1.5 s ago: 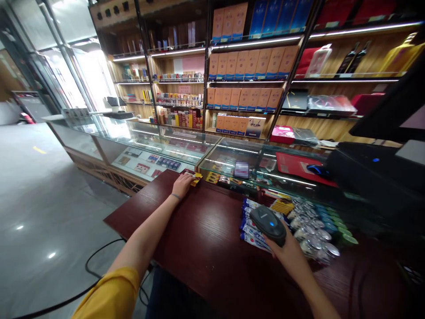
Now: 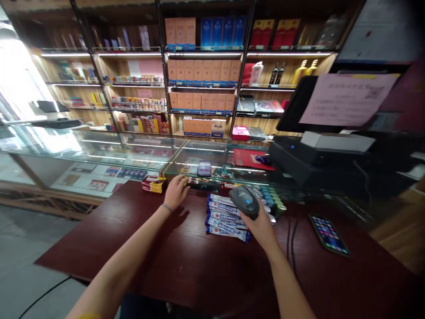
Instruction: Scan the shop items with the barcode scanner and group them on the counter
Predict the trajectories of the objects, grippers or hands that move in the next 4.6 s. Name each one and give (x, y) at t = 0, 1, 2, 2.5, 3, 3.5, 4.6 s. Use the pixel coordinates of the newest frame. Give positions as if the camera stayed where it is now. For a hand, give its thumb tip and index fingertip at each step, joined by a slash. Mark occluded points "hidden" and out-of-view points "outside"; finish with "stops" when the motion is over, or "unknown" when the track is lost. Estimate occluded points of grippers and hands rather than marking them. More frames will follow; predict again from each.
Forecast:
dark gray barcode scanner: (245, 202) (276, 197) (215, 219) (217, 219) (220, 217) (221, 217) (223, 215)
red and yellow snack packet: hidden (238, 189) (184, 190) (181, 189) (151, 176) (154, 181) (156, 180)
left hand: (188, 187)/(189, 179) (234, 192)/(240, 188) (182, 193)/(178, 193) (180, 192)/(176, 192) (149, 183)/(148, 178) (153, 188)/(159, 185) (154, 190)/(161, 180)
right hand: (240, 212)/(246, 199) (267, 204)/(271, 199) (217, 232)/(216, 214) (218, 231)/(217, 213) (220, 227)/(221, 212) (220, 227)/(222, 211) (223, 224)/(224, 210)

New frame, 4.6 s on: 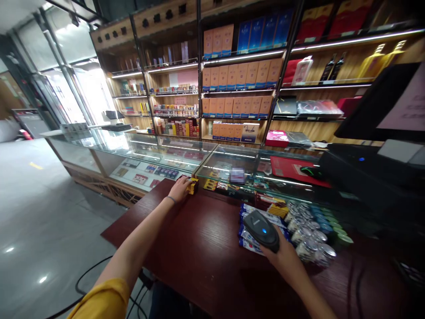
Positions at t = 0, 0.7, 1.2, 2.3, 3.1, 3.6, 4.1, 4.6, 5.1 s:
dark gray barcode scanner: (262, 230) (326, 223) (348, 226) (276, 227) (258, 234) (264, 231) (264, 231) (264, 231) (272, 228)
red and yellow snack packet: (274, 206) (274, 206) (278, 202) (213, 194) (211, 193) (191, 175) (188, 180) stops
left hand: (187, 190)/(194, 182) (250, 204)/(254, 192) (280, 214)/(285, 203) (214, 198)/(209, 197) (211, 197)/(207, 195) (190, 182)/(190, 177) (188, 187)/(193, 185) (191, 189)/(194, 183) (195, 191)/(195, 179)
right hand: (261, 241)/(262, 225) (313, 230)/(314, 228) (331, 232)/(335, 237) (275, 239)/(277, 221) (260, 249)/(258, 226) (264, 244)/(262, 225) (264, 242)/(263, 225) (263, 243)/(262, 226) (271, 239)/(272, 222)

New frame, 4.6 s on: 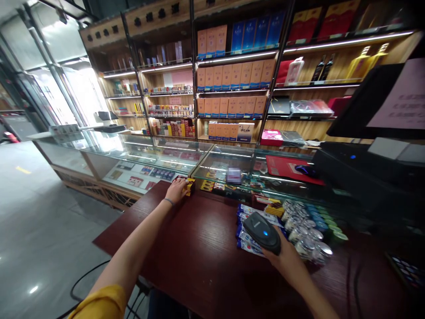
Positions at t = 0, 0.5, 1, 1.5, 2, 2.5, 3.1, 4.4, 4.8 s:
dark gray barcode scanner: (262, 232) (270, 230) (322, 223) (345, 226) (334, 225) (293, 230) (253, 236) (259, 234) (262, 233)
red and yellow snack packet: (270, 206) (270, 206) (270, 206) (270, 206) (272, 204) (234, 195) (211, 196) (184, 179) (186, 181)
left hand: (188, 191)/(190, 185) (192, 193)/(191, 181) (235, 198)/(236, 189) (277, 215)/(281, 203) (274, 211)/(281, 209) (233, 199)/(229, 193) (209, 199)/(205, 199) (184, 187)/(188, 183) (186, 188)/(190, 186)
right hand: (262, 244)/(260, 227) (269, 241)/(270, 223) (309, 231)/(312, 228) (329, 232)/(334, 235) (321, 231)/(323, 230) unknown

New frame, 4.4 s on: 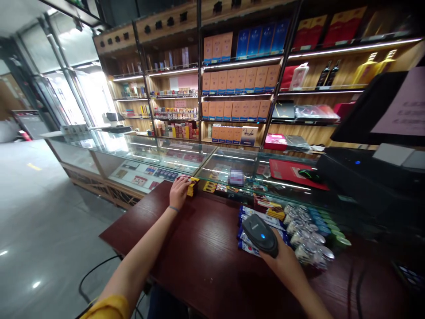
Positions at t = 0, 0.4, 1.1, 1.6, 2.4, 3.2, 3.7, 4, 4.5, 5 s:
dark gray barcode scanner: (260, 235) (263, 233) (263, 234) (265, 232) (348, 231) (347, 230) (296, 226) (258, 235) (258, 236) (264, 234)
red and yellow snack packet: (270, 208) (270, 208) (270, 208) (270, 208) (270, 208) (274, 204) (221, 196) (213, 198) (212, 196) (193, 175)
left hand: (188, 186)/(192, 183) (189, 187)/(193, 186) (191, 190)/(194, 183) (192, 192)/(194, 182) (265, 212)/(271, 202) (270, 208)/(275, 204) (218, 199)/(216, 196) (210, 199)/(207, 197) (210, 199)/(206, 198) (192, 180)/(192, 175)
right hand: (261, 246)/(261, 230) (263, 244)/(264, 230) (263, 245)/(264, 230) (266, 244)/(266, 230) (330, 237)/(333, 236) (330, 236)/(337, 241) (289, 237)/(292, 225) (261, 250)/(259, 225) (259, 251)/(257, 228) (264, 246)/(262, 228)

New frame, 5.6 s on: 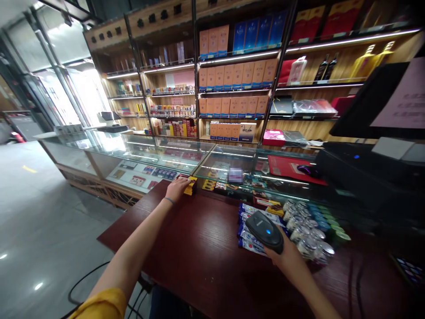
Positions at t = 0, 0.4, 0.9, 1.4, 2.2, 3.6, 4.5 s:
dark gray barcode scanner: (265, 231) (266, 231) (278, 226) (327, 223) (346, 227) (253, 239) (261, 234)
red and yellow snack packet: (270, 206) (270, 206) (270, 206) (270, 206) (272, 205) (214, 197) (187, 172)
left hand: (188, 186)/(193, 182) (189, 187)/(193, 180) (194, 190)/(196, 179) (246, 204)/(249, 195) (284, 214)/(281, 213) (211, 199)/(207, 199) (186, 179)/(185, 174)
right hand: (265, 242)/(263, 224) (265, 242)/(265, 224) (274, 236)/(277, 222) (313, 231)/(315, 228) (330, 233)/(332, 237) (256, 255)/(253, 230) (262, 245)/(262, 227)

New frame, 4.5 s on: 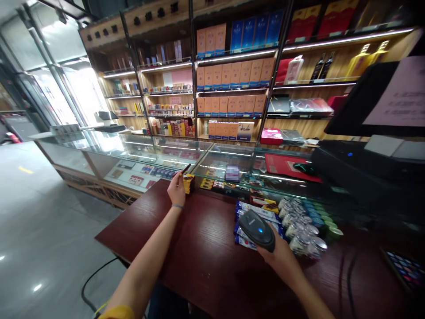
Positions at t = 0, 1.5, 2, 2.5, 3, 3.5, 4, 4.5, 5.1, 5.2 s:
dark gray barcode scanner: (257, 230) (277, 222) (317, 220) (321, 221) (295, 221) (254, 232) (251, 236) (257, 231) (260, 229) (261, 228)
blue and white stick sachet: (256, 208) (256, 208) (256, 208) (257, 211) (221, 200) (220, 204) (215, 208) (207, 195) (179, 199) (179, 200)
left hand: (183, 177)/(182, 173) (197, 186)/(194, 176) (252, 222)/(258, 214) (260, 226)/(266, 223) (221, 199)/(220, 195) (220, 203)/(220, 199) (216, 206)/(219, 209) (208, 194)/(207, 190) (175, 201)/(181, 198) (175, 201)/(180, 199)
right hand: (258, 241)/(257, 223) (271, 232)/(272, 221) (304, 228)/(308, 234) (307, 228)/(310, 233) (284, 231)/(288, 228) (257, 247)/(256, 224) (254, 252)/(251, 228) (257, 243)/(256, 225) (258, 239)/(260, 223) (258, 239)/(260, 224)

